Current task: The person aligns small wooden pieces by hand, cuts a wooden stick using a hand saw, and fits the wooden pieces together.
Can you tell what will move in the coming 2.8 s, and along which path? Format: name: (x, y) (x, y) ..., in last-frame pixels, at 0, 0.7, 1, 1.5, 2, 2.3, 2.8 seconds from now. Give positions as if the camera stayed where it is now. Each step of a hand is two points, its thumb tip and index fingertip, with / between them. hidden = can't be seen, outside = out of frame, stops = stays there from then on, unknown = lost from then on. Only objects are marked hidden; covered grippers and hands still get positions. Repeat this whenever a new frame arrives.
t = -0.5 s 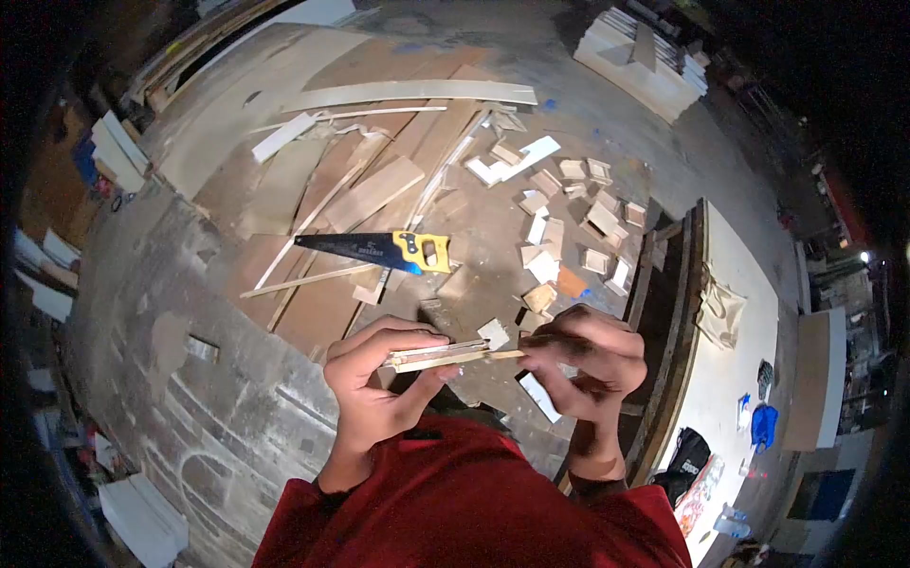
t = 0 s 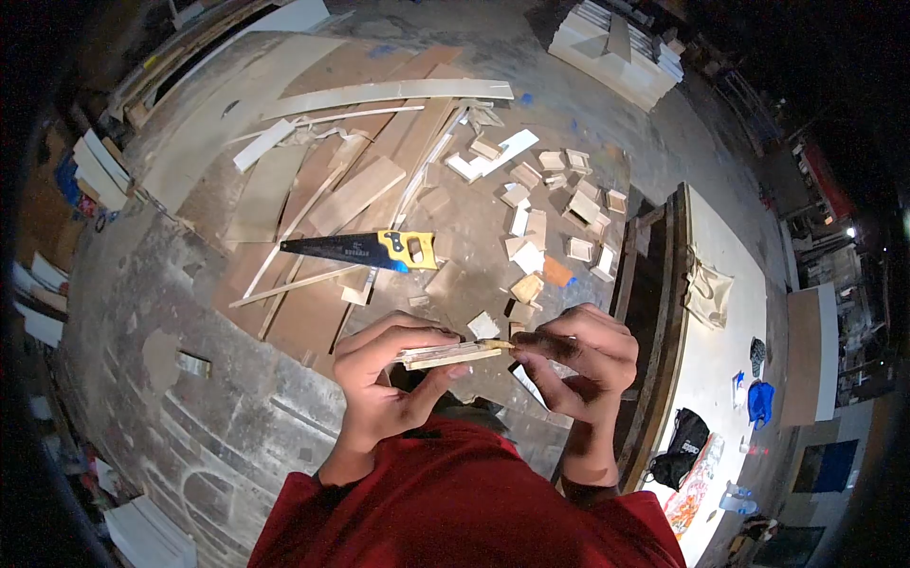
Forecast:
small wooden panel assembly: (449, 355) (438, 370) (415, 351) (417, 330) (429, 338) (441, 352) (456, 365)
thin short wooden stick: (505, 345) (499, 367) (484, 355) (427, 334) (451, 323) (466, 337) hidden
left hand: (463, 361)/(450, 339) (449, 373)/(433, 354) (401, 322)/(402, 303) (385, 297)/(417, 287) (403, 301)/(426, 290) (419, 313)/(446, 305) (431, 329)/(450, 319)
right hand: (524, 356)/(532, 340) (528, 376)/(531, 368) (505, 364)/(512, 362) (450, 344)/(439, 330) (460, 332)/(455, 318) (467, 349)/(467, 334) (484, 358)/(491, 351)

